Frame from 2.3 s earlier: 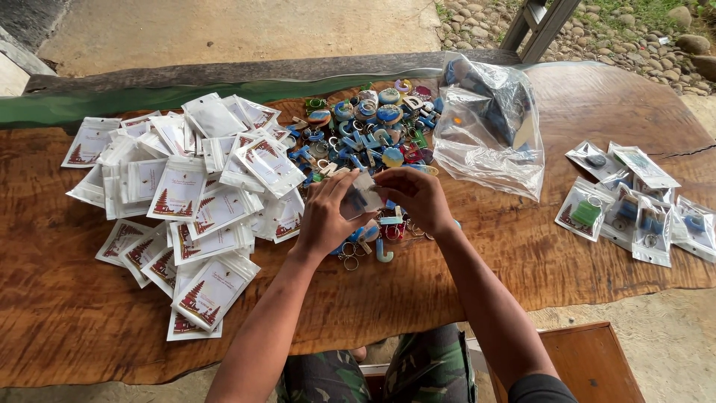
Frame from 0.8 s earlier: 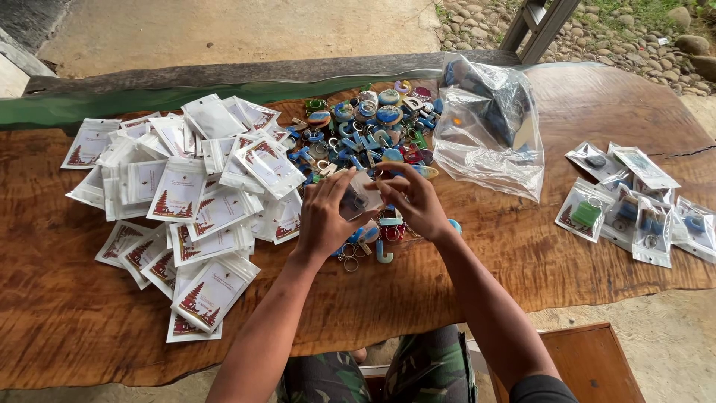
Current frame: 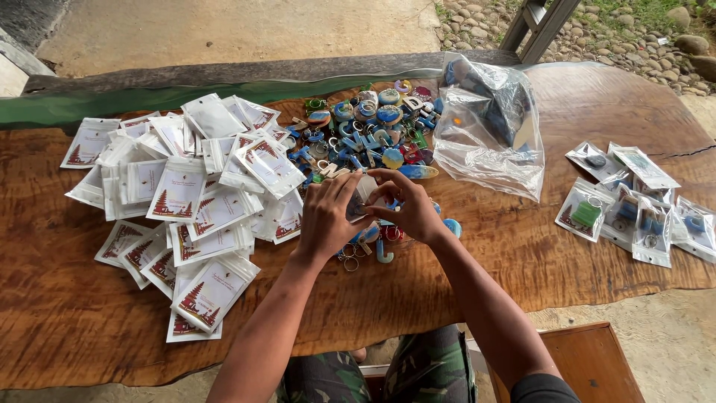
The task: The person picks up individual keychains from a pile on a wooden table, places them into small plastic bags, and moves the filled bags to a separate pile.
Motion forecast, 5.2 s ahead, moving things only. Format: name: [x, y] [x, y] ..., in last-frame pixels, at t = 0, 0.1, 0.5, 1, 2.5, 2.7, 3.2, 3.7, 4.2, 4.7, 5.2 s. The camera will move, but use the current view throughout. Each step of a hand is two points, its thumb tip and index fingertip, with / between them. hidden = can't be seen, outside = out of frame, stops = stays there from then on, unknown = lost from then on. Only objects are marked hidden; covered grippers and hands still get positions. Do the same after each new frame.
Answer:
left hand: [381, 213]/[363, 173] [381, 213]/[362, 172] [379, 206]/[349, 166] [363, 193]/[352, 171] [361, 192]/[361, 188] [362, 193]/[361, 185] [383, 206]/[355, 164] [378, 216]/[367, 173] [380, 214]/[365, 171] [382, 215]/[363, 170] [373, 200]/[358, 174]
right hand: [366, 211]/[368, 171] [367, 209]/[369, 171] [366, 201]/[378, 174] [390, 179]/[389, 173] [377, 188]/[380, 195] [378, 189]/[380, 190] [376, 195]/[381, 171] [380, 188]/[373, 199] [380, 189]/[381, 200] [377, 193]/[375, 196] [381, 191]/[387, 156]

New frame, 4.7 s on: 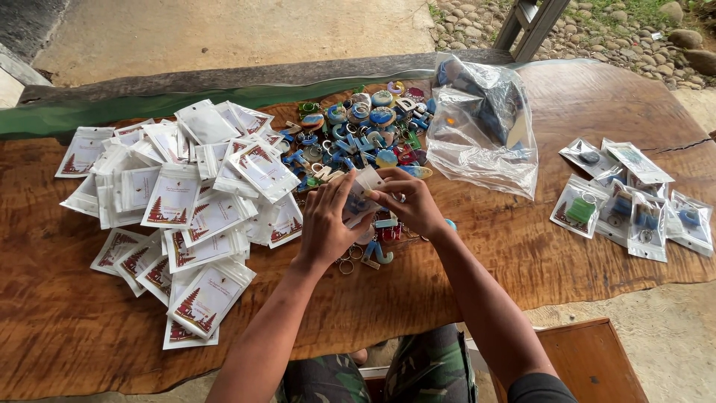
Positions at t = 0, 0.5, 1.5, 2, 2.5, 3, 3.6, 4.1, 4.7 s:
small printed plastic bag with a blue keychain: [360, 196] [359, 205] [363, 216] [362, 214] [362, 212] [363, 211] [364, 210] [358, 207] [366, 189]
left hand: [376, 216]/[355, 172] [366, 202]/[350, 176] [355, 194]/[357, 197] [351, 192]/[354, 205] [346, 189]/[351, 206] [338, 189]/[349, 205] [337, 188]/[348, 203] [331, 187]/[342, 200] [354, 192]/[351, 179]
right hand: [370, 195]/[368, 197] [374, 192]/[379, 157] [360, 193]/[365, 203] [362, 190]/[369, 205] [369, 185]/[372, 204] [372, 179]/[372, 202] [377, 178]/[373, 200] [371, 193]/[370, 208] [380, 183]/[375, 188]

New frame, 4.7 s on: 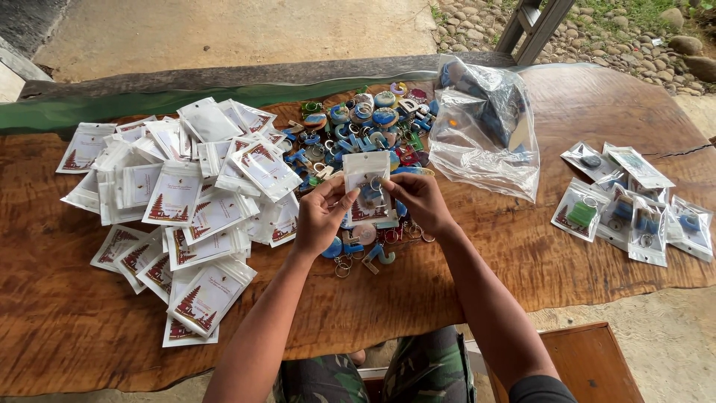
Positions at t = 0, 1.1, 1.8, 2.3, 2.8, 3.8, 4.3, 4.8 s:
small printed plastic bag with a blue keychain: [368, 188] [435, 172] [601, 194] stops
small plastic bag with a printed card: [173, 194] [173, 194] [173, 194] [173, 194] [173, 194] [173, 194] [180, 204] [291, 196]
left hand: [357, 190]/[354, 178] [367, 203]/[356, 178] [365, 204]/[359, 182] [360, 198]/[361, 189] [355, 200]/[356, 190] [354, 213]/[352, 216] [362, 201]/[360, 193] [297, 199]/[297, 191]
right hand: [383, 182]/[378, 187] [454, 172]/[456, 175] [607, 198]/[610, 208] [569, 176]/[572, 197] [387, 191]/[392, 188] [242, 196]/[228, 186] [199, 223]/[178, 222] [311, 205]/[292, 211]

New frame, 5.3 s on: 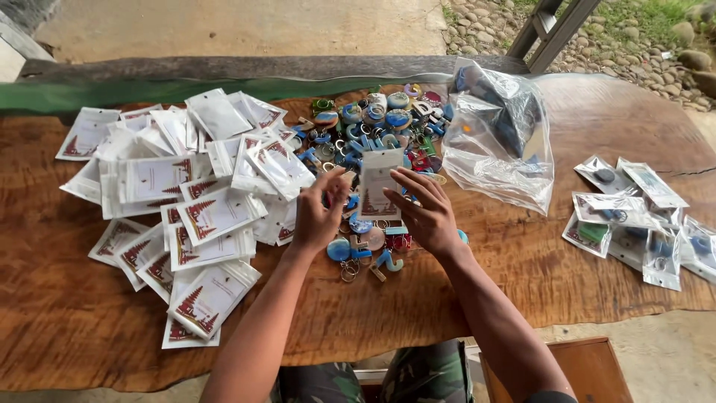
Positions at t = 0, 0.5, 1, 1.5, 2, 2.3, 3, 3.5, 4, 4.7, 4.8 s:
small plastic bag with a printed card: [380, 185] [368, 192] [369, 194] [366, 195] [367, 199] [366, 201] [352, 191] [344, 186] [346, 186] [349, 187] [352, 189]
blue resin and wood letter keychain: [360, 253] [360, 253] [360, 253] [360, 253] [360, 253] [360, 253] [360, 253] [360, 253] [363, 247] [396, 198] [399, 191]
left hand: [347, 184]/[347, 173] [354, 188]/[358, 167] [392, 218]/[363, 164] [385, 216]/[364, 167] [386, 217]/[370, 172] [386, 220]/[371, 174] [364, 208]/[353, 167] [359, 200]/[342, 161] [361, 201]/[344, 161] [365, 204]/[346, 163] [367, 207]/[350, 165]
right hand: [400, 197]/[382, 195] [406, 187]/[403, 165] [384, 202]/[392, 192] [380, 201]/[381, 181] [383, 200]/[378, 200] [374, 212]/[373, 204] [387, 205]/[384, 193] [361, 255]/[344, 239] [358, 255]/[350, 237] [387, 203]/[387, 192] [393, 195]/[394, 180]

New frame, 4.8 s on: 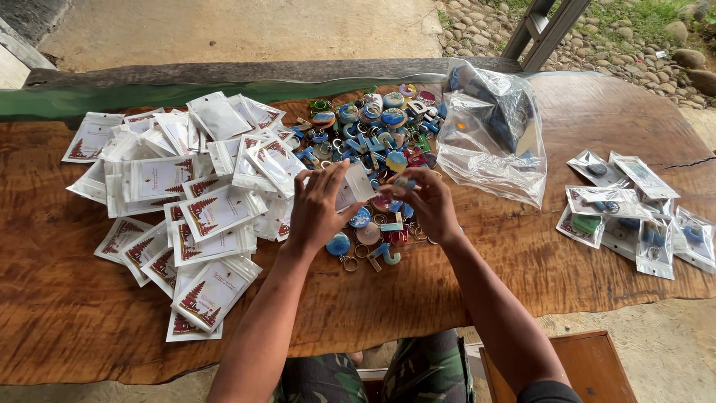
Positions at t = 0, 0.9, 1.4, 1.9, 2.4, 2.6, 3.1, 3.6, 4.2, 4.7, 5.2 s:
small plastic bag with a printed card: [351, 187] [359, 195] [361, 197] [363, 199] [364, 201] [364, 203] [369, 210] [366, 207] [359, 196] [364, 200] [363, 202]
blue resin and wood letter keychain: [397, 187] [384, 193] [378, 195] [377, 197] [375, 199] [375, 201] [374, 205] [372, 206] [361, 196] [367, 201] [369, 204]
left hand: [366, 203]/[349, 162] [370, 214]/[363, 169] [372, 216]/[366, 172] [375, 219]/[368, 175] [377, 222]/[371, 179] [378, 223]/[374, 180] [381, 228]/[380, 185] [379, 223]/[376, 182] [373, 210]/[359, 169] [376, 219]/[368, 177] [377, 219]/[371, 178]
right hand: [391, 190]/[391, 176] [391, 194]/[392, 177] [386, 196]/[388, 184] [384, 197]/[388, 191] [380, 203]/[386, 189] [379, 206]/[385, 181] [378, 211]/[382, 186] [381, 207]/[384, 188] [383, 219]/[378, 188] [386, 203]/[384, 187] [383, 204]/[384, 198]

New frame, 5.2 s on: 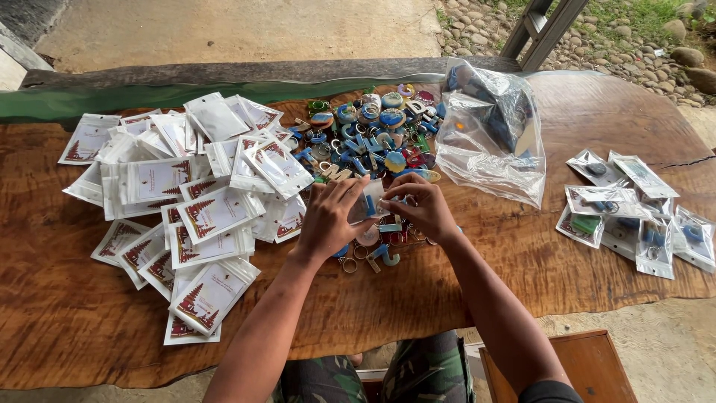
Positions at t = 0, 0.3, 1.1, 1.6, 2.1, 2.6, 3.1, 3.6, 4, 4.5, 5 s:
small plastic bag with a printed card: [362, 203] [363, 204] [366, 206] [367, 205] [370, 207] [366, 203] [369, 199] [376, 209] [375, 205] [375, 205] [372, 214]
left hand: [376, 220]/[370, 179] [379, 223]/[373, 181] [378, 222]/[374, 181] [380, 222]/[372, 178] [381, 225]/[376, 182] [384, 219]/[368, 178] [387, 216]/[364, 171] [369, 199]/[372, 192] [365, 195]/[368, 192] [357, 192]/[362, 195] [369, 200]/[369, 199]
right hand: [382, 205]/[383, 199] [382, 209]/[384, 205] [382, 211]/[381, 208] [385, 197]/[376, 218] [387, 202]/[370, 222] [376, 219]/[372, 210] [385, 200]/[382, 190] [393, 193]/[395, 165] [387, 194]/[385, 189] [387, 193]/[386, 190] [377, 207]/[378, 199]

